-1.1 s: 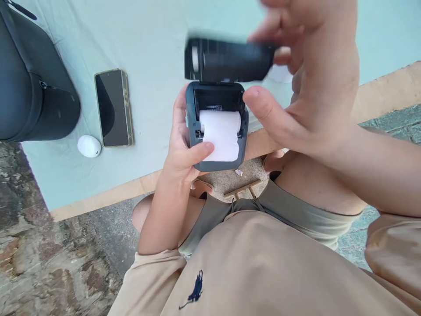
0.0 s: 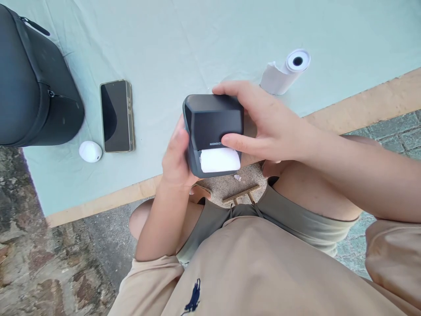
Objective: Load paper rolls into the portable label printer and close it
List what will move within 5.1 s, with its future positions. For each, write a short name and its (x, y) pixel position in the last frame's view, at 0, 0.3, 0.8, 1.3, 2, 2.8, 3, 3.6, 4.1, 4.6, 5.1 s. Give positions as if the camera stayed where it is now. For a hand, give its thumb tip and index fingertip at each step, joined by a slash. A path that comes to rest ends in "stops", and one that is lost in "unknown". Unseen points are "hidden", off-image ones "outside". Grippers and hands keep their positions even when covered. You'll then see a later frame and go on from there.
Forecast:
dark portable label printer: (214, 134) (214, 134) (218, 134) (216, 130) (217, 128) (219, 125) (219, 125) (218, 126) (215, 126) stops
white paper roll with wide black core: (220, 159) (221, 157) (219, 157) (220, 128) (262, 96) (347, 31) stops
white paper roll with narrow black core: (288, 71) (288, 71) (288, 71) (288, 71) (288, 71) (288, 71) (288, 71) (282, 65) (289, 65) (248, 94) (217, 120)
left hand: (184, 124)/(207, 109) (169, 116)/(209, 110) (174, 114)/(207, 111) (194, 118)/(214, 106) (190, 121)/(209, 110) (193, 118)/(213, 110) (194, 116)/(216, 106) (190, 117)/(214, 106) (188, 118)/(209, 107) (191, 116)/(209, 105) (189, 116)/(207, 108)
right hand: (224, 137)/(210, 94) (226, 136)/(210, 96) (223, 148)/(215, 98) (235, 120)/(228, 113) unknown

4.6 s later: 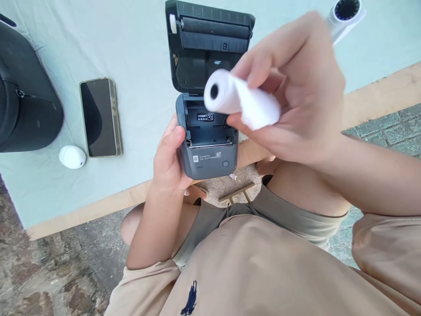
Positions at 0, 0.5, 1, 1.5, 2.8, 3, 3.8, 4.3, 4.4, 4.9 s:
dark portable label printer: (207, 129) (206, 130) (205, 131) (207, 131) (210, 136) (211, 136) (207, 137) (208, 137) (209, 137) (208, 128)
white paper roll with narrow black core: (239, 98) (209, 122) (206, 136) (211, 139) (217, 162) (217, 162) (214, 166) (215, 164) (213, 164) (210, 131)
left hand: (180, 119)/(199, 107) (178, 120)/(198, 110) (203, 141)/(194, 113) (209, 148)/(193, 110) (202, 179)/(186, 108) (203, 180)/(183, 104) (189, 144)/(181, 101) (170, 120)/(189, 107) (170, 123)/(189, 109) (169, 119)/(189, 96)
right hand: (230, 110)/(248, 95) (218, 115)/(217, 118) (217, 163)/(217, 143) (248, 89)/(254, 47) (229, 145)/(220, 119) (226, 135)/(213, 89) (216, 143)/(199, 96) (223, 154)/(201, 105) (223, 158)/(203, 103) (241, 95)/(234, 83)

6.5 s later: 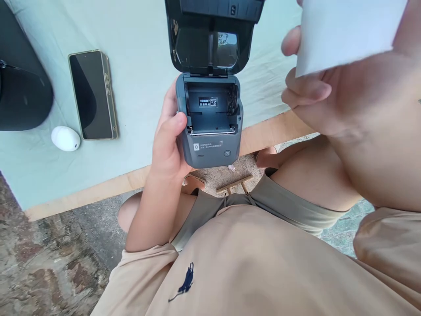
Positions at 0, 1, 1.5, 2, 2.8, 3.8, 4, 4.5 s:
dark portable label printer: (210, 114) (211, 114) (213, 113) (209, 114) (213, 114) (215, 124) stops
white paper roll with wide black core: (339, 15) (339, 15) (260, 66) (215, 95) (216, 122) (217, 157) (214, 160) (216, 155)
white paper roll with narrow black core: (228, 109) (268, 76) stops
left hand: (184, 106)/(194, 79) (185, 106)/(195, 81) (189, 105)/(197, 81) (184, 104)/(195, 83) (212, 138)/(192, 77) (203, 115)/(202, 90) (201, 115)/(202, 91) (174, 96)/(202, 88)

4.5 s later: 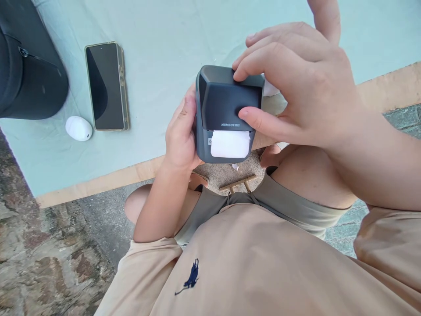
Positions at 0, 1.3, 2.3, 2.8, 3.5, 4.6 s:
dark portable label printer: (228, 114) (227, 106) (227, 110) (224, 108) stops
white paper roll with wide black core: (230, 144) (228, 106) hidden hidden (326, 15) (326, 15)
white paper roll with narrow black core: (270, 88) (270, 88) (270, 88) (270, 88) (273, 76) hidden
left hand: (189, 86)/(217, 78) (213, 94)/(222, 76) (209, 99)/(217, 80) (206, 109)/(214, 82) (204, 112)/(215, 84) (204, 108)/(213, 88)
right hand: (243, 113)/(238, 81) (267, 56)/(257, 58) unknown

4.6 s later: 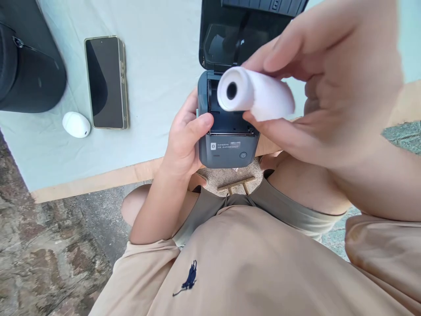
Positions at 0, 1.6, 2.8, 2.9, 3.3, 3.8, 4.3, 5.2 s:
dark portable label printer: (228, 115) (233, 116) (233, 124) (231, 124) (233, 126) (233, 122) (230, 121) (232, 115)
white paper roll with narrow black core: hidden (236, 128) (230, 159) (229, 160) (231, 163) (233, 156) (227, 156) (234, 119)
left hand: (209, 115)/(219, 93) (228, 139)/(224, 89) (216, 122)/(223, 96) (214, 125)/(220, 94) (190, 98)/(222, 97) (198, 114)/(217, 100) (199, 111)/(212, 107) (212, 115)/(223, 87)

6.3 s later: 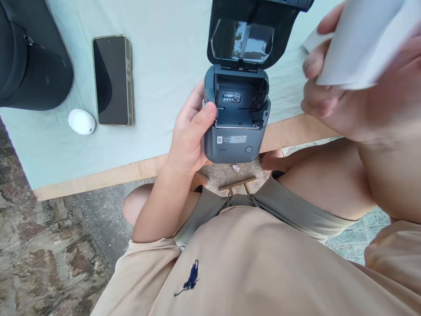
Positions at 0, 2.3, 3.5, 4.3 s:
white paper roll with wide black core: (316, 40) hidden (237, 112) (238, 147)
white paper roll with narrow black core: (368, 39) (304, 83) stops
left hand: (215, 96)/(228, 80) (220, 94)/(226, 80) (235, 141)/(206, 61) (219, 120)/(214, 72)

